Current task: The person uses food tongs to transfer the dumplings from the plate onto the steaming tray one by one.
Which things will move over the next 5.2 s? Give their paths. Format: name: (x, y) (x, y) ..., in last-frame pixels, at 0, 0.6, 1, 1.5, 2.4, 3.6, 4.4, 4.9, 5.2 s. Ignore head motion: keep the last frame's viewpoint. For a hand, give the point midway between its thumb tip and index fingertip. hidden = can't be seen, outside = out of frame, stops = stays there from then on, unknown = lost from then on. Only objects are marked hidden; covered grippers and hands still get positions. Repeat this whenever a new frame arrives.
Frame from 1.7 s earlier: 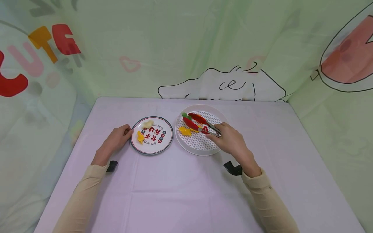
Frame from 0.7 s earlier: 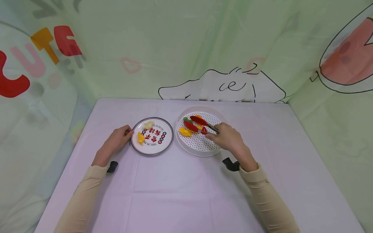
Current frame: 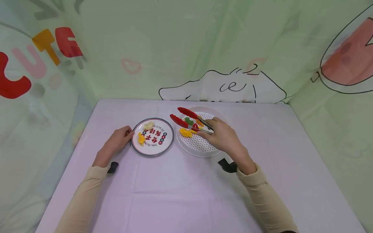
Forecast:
red-tipped metal food tongs: (194, 122) (176, 126) (169, 128) (165, 128) (163, 129) (167, 130) (181, 128) (190, 126) (196, 125)
white dumpling: (149, 126) (149, 126) (149, 126) (149, 126) (148, 126) (151, 125) (162, 120) (171, 117) (178, 115)
right hand: (210, 128) (192, 131) (184, 132) (179, 132) (177, 134) (182, 134) (195, 133) (204, 132) (212, 132)

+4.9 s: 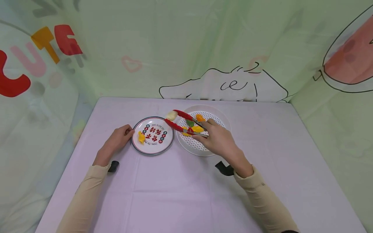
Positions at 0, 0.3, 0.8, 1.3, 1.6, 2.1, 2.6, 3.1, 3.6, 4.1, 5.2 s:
red-tipped metal food tongs: (190, 125) (196, 125) (209, 124) (225, 126) (228, 129) (226, 130) (225, 128) (220, 123) (206, 121) (186, 128) (160, 140)
white dumpling: (171, 116) (178, 114) (191, 113) (207, 117) (211, 120) stops
right hand: (205, 131) (212, 131) (225, 130) (239, 135) (242, 137) (241, 139) (241, 135) (236, 130) (221, 129) (202, 135) (175, 146)

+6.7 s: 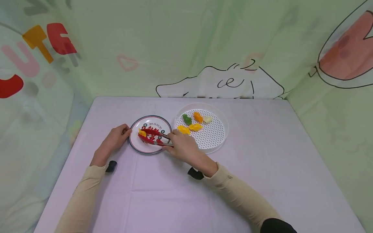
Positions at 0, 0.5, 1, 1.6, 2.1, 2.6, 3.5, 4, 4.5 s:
red-tipped metal food tongs: (160, 138) (168, 135) (180, 130) (196, 128) (210, 133) (213, 138) (227, 133) (192, 146) (168, 154)
yellow dumpling: (142, 133) (147, 127) (164, 124) (180, 121) hidden hidden (197, 146) stops
right hand: (174, 144) (182, 140) (194, 136) (210, 134) (225, 139) (229, 143) (240, 142) (209, 154) (186, 161)

